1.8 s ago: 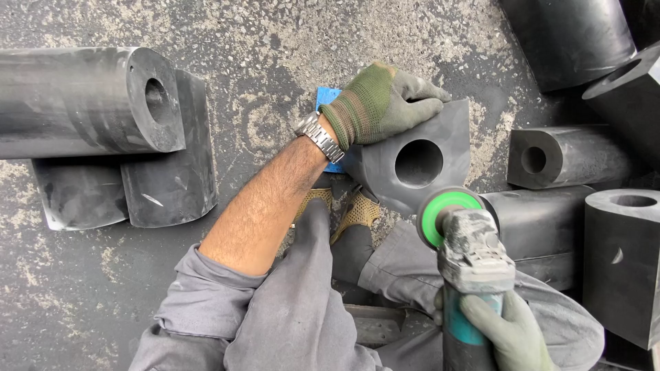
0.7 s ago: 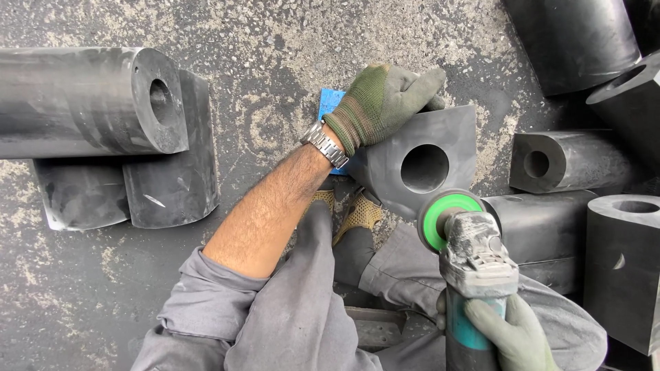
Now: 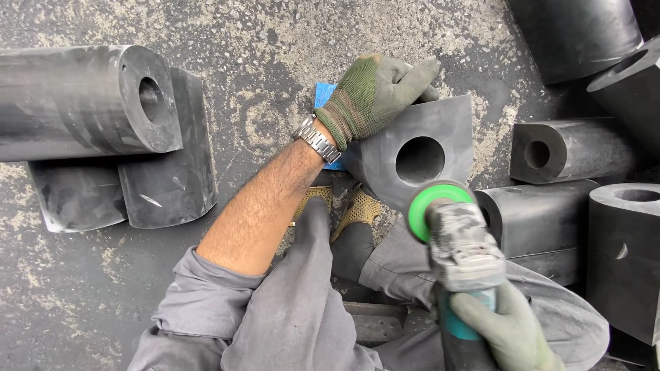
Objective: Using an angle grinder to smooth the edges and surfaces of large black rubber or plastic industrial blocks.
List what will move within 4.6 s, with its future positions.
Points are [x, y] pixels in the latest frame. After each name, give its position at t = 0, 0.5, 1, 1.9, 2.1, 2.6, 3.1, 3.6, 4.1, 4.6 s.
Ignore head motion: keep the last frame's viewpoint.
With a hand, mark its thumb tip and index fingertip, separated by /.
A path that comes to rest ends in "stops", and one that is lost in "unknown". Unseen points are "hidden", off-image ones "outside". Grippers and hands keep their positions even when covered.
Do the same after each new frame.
teal angle grinder with green disc: [467, 274] [535, 285] [445, 288] [424, 285] [468, 261] [466, 247] [468, 246] [464, 254] [428, 263] [428, 267]
black D-shaped rubber block with hole: [414, 157] [421, 160] [421, 149] [408, 148] [406, 150] [405, 150] [403, 149] [398, 150] [398, 153] [396, 155]
left hand: [435, 72]/[427, 98] [398, 108]/[374, 66] [399, 145]/[380, 57] [384, 144]/[390, 61] [385, 142]/[404, 61] [387, 146]/[412, 64] [387, 142]/[409, 64] [392, 143]/[401, 65] [374, 103]/[388, 78] [375, 102]/[388, 77]
right hand: [460, 301]/[451, 265] [534, 306]/[506, 276] [440, 322]/[435, 285] [419, 316]/[410, 277] [461, 278]/[443, 267] [462, 267]/[445, 257] [464, 265]/[442, 256] [461, 271]/[441, 261] [424, 291]/[409, 265] [423, 295]/[410, 273]

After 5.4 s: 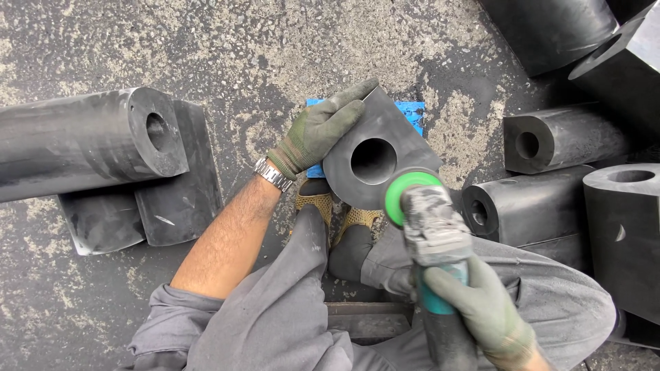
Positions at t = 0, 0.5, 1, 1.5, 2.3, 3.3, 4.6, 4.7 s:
teal angle grinder with green disc: [438, 253] [463, 247] [445, 248] [504, 255] [504, 267] [326, 188] [365, 172] [341, 175]
black D-shaped rubber block with hole: [377, 154] [377, 153] [376, 155] [387, 156] [355, 142] [372, 141] stops
left hand: [358, 107]/[370, 85] [356, 107]/[369, 83] [354, 108]/[367, 86] [361, 119]/[357, 93] [336, 134]/[305, 138] [303, 217]/[314, 226] [364, 217]/[352, 218] [348, 220]/[339, 217]
right hand: [431, 274]/[419, 262] [456, 265]/[439, 261] [440, 268]/[427, 254] [506, 265]/[478, 255] [513, 277]/[481, 267] [310, 202]/[317, 184] [351, 180]/[352, 179] [330, 184]/[333, 177]

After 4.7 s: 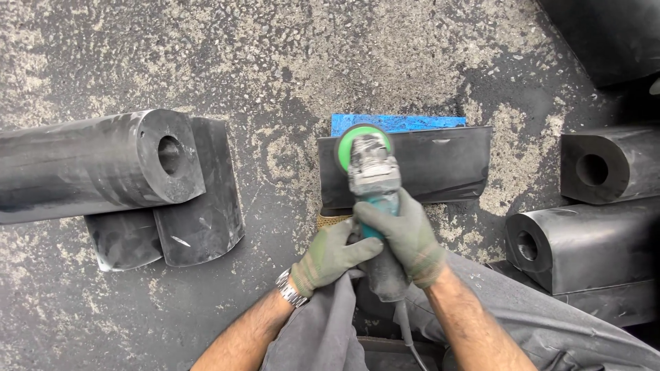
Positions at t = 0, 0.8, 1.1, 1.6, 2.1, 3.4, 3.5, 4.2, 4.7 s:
teal angle grinder with green disc: [375, 195] [414, 187] [443, 182] [577, 211] [593, 253] [536, 247] [535, 245] [433, 275] [412, 283]
black D-shaped rubber block with hole: [406, 168] [406, 168] [406, 168] [402, 164] [423, 165] [407, 121] [407, 132] [418, 159] [420, 164]
left hand: [381, 246]/[371, 237] [416, 240]/[399, 239] [440, 226]/[418, 227] [476, 210]/[472, 171] [465, 145]/[442, 105] [402, 175]/[425, 116] [405, 183]/[419, 146] [363, 164]/[366, 153] [365, 135]/[361, 125]
right hand: [363, 207]/[367, 197] [401, 197]/[402, 189] [431, 188]/[425, 185] [576, 210]/[554, 196] [595, 258]/[564, 244] [534, 253]/[510, 244] [527, 255]/[503, 247] [417, 292]/[420, 271] [397, 300]/[401, 279]

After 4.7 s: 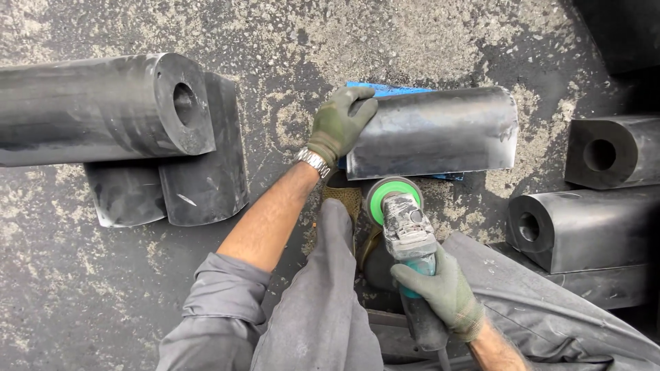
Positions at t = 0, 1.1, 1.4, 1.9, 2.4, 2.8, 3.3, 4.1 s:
teal angle grinder with green disc: [412, 256] [369, 249] [417, 247] [395, 242] [480, 239] [453, 237] [544, 240] [615, 279]
black D-shaped rubber block with hole: [431, 134] [429, 135] [430, 134] [425, 133] [426, 133] [425, 132] [426, 131] [421, 124]
left hand: [375, 103]/[370, 93] [373, 105]/[369, 93] [372, 102]/[369, 91] [365, 99]/[363, 90] [365, 96]/[361, 89] [365, 97]/[360, 89] [367, 95]/[361, 86] [487, 155]/[479, 150]
right hand: [397, 271]/[401, 252] [355, 265]/[360, 240] [401, 262]/[402, 247] [381, 258]/[385, 241] [467, 243]/[460, 235] [437, 248]/[433, 244] [537, 243]/[518, 237] [630, 278]/[598, 261]

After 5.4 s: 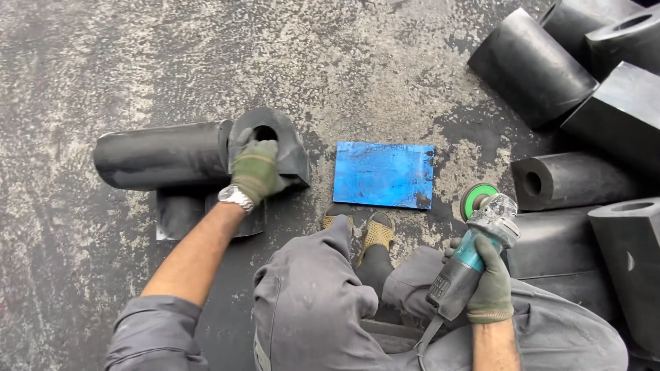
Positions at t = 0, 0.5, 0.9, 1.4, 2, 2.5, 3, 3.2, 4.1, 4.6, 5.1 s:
teal angle grinder with green disc: [481, 242] [486, 242] [509, 256] [497, 258] [415, 266] [390, 275] [385, 268] [396, 267] [415, 270] [404, 269] [411, 272]
black D-shaped rubber block with hole: [271, 150] [303, 156] [386, 161] [403, 171] [371, 169] stops
left hand: [288, 181]/[275, 155] [319, 169]/[280, 151] [417, 188]/[387, 167] [421, 208]/[402, 181] [382, 301]/[386, 280] [374, 312]/[377, 291] [369, 302]/[375, 285] [374, 296]/[378, 281] [396, 304]/[389, 288] [391, 305]/[390, 291] [394, 303]/[395, 290]
right hand: [481, 239]/[465, 235] [488, 240]/[468, 238] [514, 271]/[485, 248] [514, 277]/[468, 259] [412, 282]/[407, 265] [380, 289]/[378, 273] [378, 284]/[377, 271] [388, 284]/[385, 272] [406, 282]/[400, 272] [395, 285]/[392, 274] [411, 286]/[406, 275]

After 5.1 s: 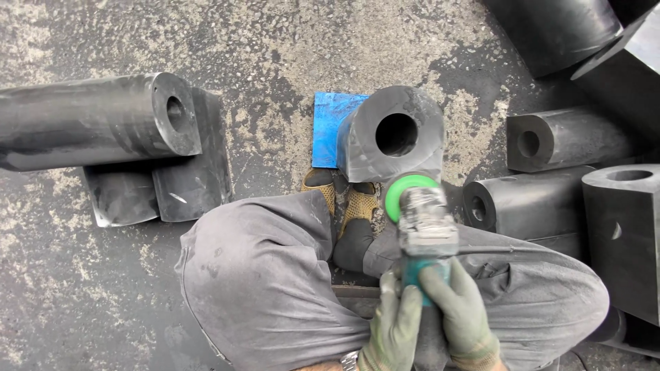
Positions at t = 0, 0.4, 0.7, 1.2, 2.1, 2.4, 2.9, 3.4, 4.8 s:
teal angle grinder with green disc: [427, 253] [440, 250] [444, 230] [449, 232] [430, 244] [423, 239] [427, 239] [422, 234] [415, 229]
left hand: [410, 289]/[405, 268] [422, 282]/[412, 266] [427, 268]/[424, 249] [430, 261]/[423, 249] [423, 283]/[415, 266] [404, 275]/[399, 254] [404, 273]/[398, 253] [397, 269]/[397, 245] [394, 263]/[393, 238]
right hand: [429, 271]/[420, 255] [442, 263]/[422, 256] [446, 244]/[422, 242] [451, 246]/[430, 244] [427, 252]/[418, 239] [420, 247]/[411, 232] [422, 247]/[412, 235] [419, 243]/[411, 229] [413, 239]/[405, 228]

